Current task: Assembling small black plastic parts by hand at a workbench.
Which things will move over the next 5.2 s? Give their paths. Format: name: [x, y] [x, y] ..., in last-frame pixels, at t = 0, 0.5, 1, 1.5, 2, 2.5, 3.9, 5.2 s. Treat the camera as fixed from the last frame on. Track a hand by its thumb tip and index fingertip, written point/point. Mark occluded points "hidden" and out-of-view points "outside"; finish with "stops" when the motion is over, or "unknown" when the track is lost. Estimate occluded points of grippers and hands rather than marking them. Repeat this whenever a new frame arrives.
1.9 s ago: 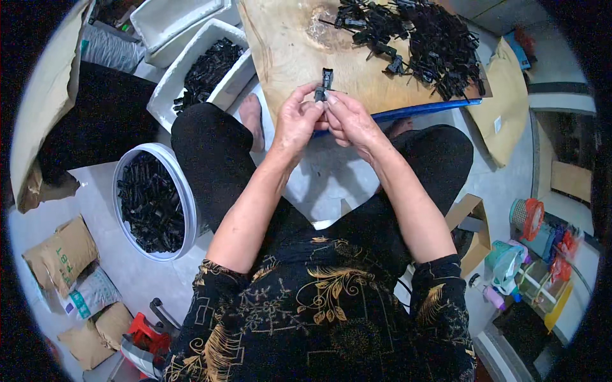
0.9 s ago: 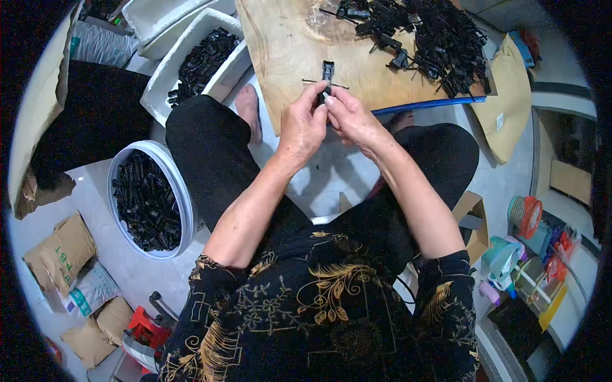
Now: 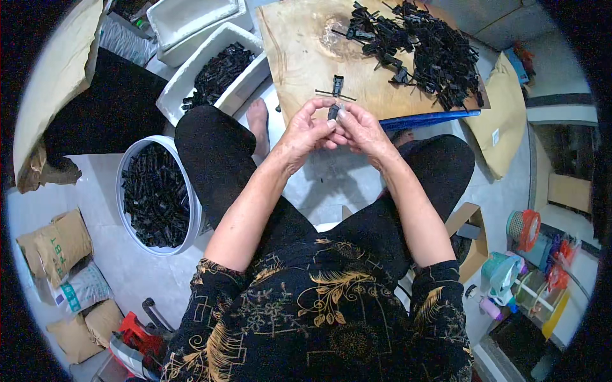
small metal trimming blade: [342, 107] [348, 107] [351, 107] [355, 105] [356, 105] [352, 105] [337, 106] [354, 112]
right hand: [340, 110]/[331, 107] [338, 110]/[332, 108] [339, 113]/[338, 111] [342, 109]/[343, 113] [341, 113]/[343, 116] [345, 106]/[342, 111] [340, 108]/[331, 112] [347, 116]/[341, 112]

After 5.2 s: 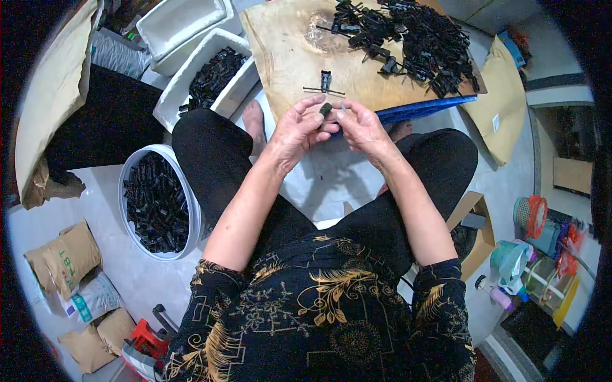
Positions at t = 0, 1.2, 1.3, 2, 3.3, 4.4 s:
small metal trimming blade: [342, 106] [337, 109] [337, 109] [346, 102] [327, 112] [332, 124]
small black plastic part: [325, 80] [325, 80] [325, 80] [325, 80] [317, 106] [325, 122]
left hand: [323, 115]/[323, 99] [323, 122]/[325, 102] [322, 122]/[325, 103] [317, 113]/[313, 99] [313, 109]/[315, 99] [337, 131]/[328, 116]
right hand: [335, 111]/[330, 107] [325, 122]/[328, 124] [325, 122]/[328, 124] [331, 109]/[331, 107] [329, 120]/[334, 122] [335, 125]/[338, 135]

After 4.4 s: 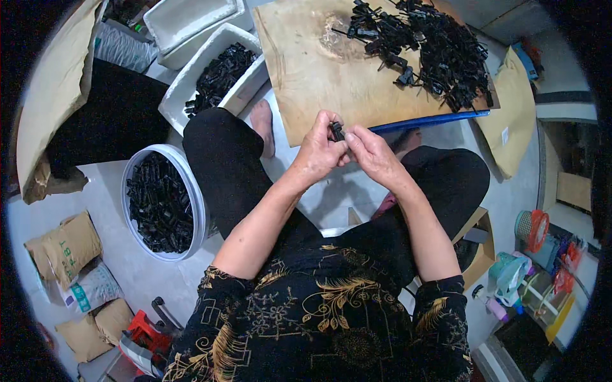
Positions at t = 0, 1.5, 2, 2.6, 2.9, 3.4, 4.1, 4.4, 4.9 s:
small metal trimming blade: [344, 135] [360, 120] [344, 125] [339, 120] hidden hidden [365, 90] [370, 97] [365, 109]
small black plastic part: [337, 131] [346, 136] [340, 121] [337, 119] [327, 113] [325, 144] hidden hidden hidden
small black plastic part: [405, 75] [405, 75] [405, 75] [405, 75] [405, 75] [384, 88] [349, 110] [355, 119] [351, 126]
left hand: [349, 142]/[341, 126] [347, 135]/[355, 120] [340, 129]/[343, 112] [335, 126]/[340, 110] [329, 118]/[330, 102] [326, 116]/[330, 124] [352, 136]/[346, 92] [358, 157]/[357, 108] [356, 137]/[352, 122]
right hand: [347, 136]/[349, 146] [352, 127]/[346, 129] [347, 126]/[338, 128] [342, 121]/[333, 117] [379, 101]/[379, 86] [389, 78]/[393, 70] [359, 96]/[359, 104] [365, 107]/[362, 113] [358, 117]/[358, 125]

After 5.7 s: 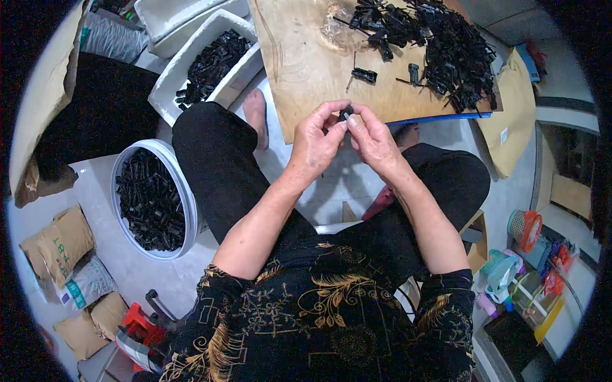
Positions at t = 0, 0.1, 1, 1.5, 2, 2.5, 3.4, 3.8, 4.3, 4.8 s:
small metal trimming blade: [347, 117] [345, 115] [368, 106] [359, 110] [336, 117] [317, 107] [307, 110] [305, 112] [307, 109] [307, 115]
small black plastic part: [345, 113] [342, 113] [339, 113] [342, 124] [327, 117] [308, 108] [296, 111] stops
left hand: [346, 125]/[349, 108] [344, 123]/[348, 106] [333, 118]/[333, 99] [349, 134]/[349, 112] [335, 128]/[333, 113] [315, 117]/[311, 103] [309, 120]/[303, 105] [306, 120]/[298, 105] [308, 119]/[304, 105] [307, 123]/[305, 112]
right hand: [350, 119]/[343, 110] [348, 117]/[342, 108] [356, 112]/[351, 114] [348, 115]/[345, 123] [338, 121]/[336, 134] [318, 111]/[317, 122] [310, 113]/[310, 125] [306, 113]/[307, 122] [311, 113]/[309, 123] [311, 119]/[311, 128]

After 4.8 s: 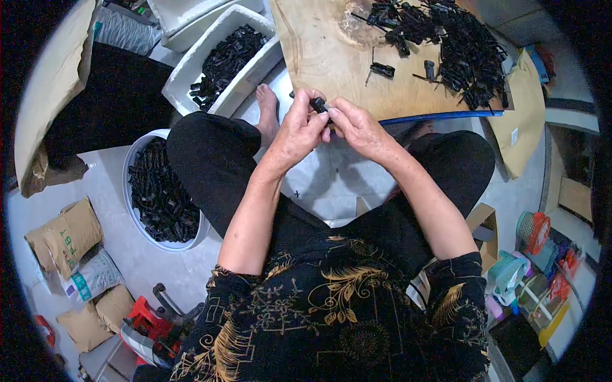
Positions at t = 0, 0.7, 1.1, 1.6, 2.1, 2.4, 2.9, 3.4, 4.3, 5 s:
small metal trimming blade: [327, 107] [342, 97] [351, 91] [351, 82] [395, 68] hidden hidden hidden hidden [372, 129]
small black plastic part: [318, 105] [317, 95] [329, 110] [227, 77] hidden hidden hidden hidden hidden hidden
small black plastic part: [382, 70] [382, 70] [382, 70] [382, 70] [382, 70] [382, 70] [381, 73] [382, 72] [374, 153] [359, 127]
left hand: [327, 115]/[324, 104] [321, 102]/[317, 84] [327, 111]/[331, 93] [199, 63]/[233, 63] unknown
right hand: [331, 111]/[330, 120] [335, 93]/[328, 106] [351, 93]/[342, 103] [350, 86]/[343, 95] [385, 71]/[386, 66] [386, 74]/[395, 60] [381, 80]/[388, 72] [380, 83]/[389, 76] [388, 156]/[378, 132] [380, 130]/[375, 131]

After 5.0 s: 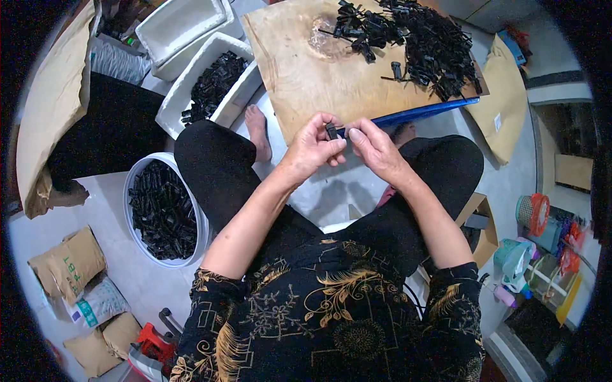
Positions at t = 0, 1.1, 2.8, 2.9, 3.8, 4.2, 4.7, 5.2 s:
small metal trimming blade: [346, 133] hidden [341, 113] [341, 112] hidden hidden [344, 109] [345, 110]
small black plastic part: [332, 132] [330, 110] [338, 109] [338, 108] [335, 117] hidden hidden hidden
small black plastic part: [397, 70] [397, 70] [397, 70] [397, 70] [397, 70] [364, 70] [329, 114] [331, 115]
left hand: [345, 142]/[341, 125] [340, 121]/[336, 104] [339, 122]/[340, 102] [339, 122]/[341, 102] [336, 123]/[338, 107] [326, 118]/[329, 122] [343, 124]/[336, 103] [335, 126]/[333, 107]
right hand: [353, 132]/[350, 134] [348, 118]/[346, 118] [345, 115]/[336, 116] [344, 115]/[336, 116] [384, 81]/[390, 75] [364, 74]/[365, 72] [338, 113]/[338, 117] [344, 111]/[340, 116]

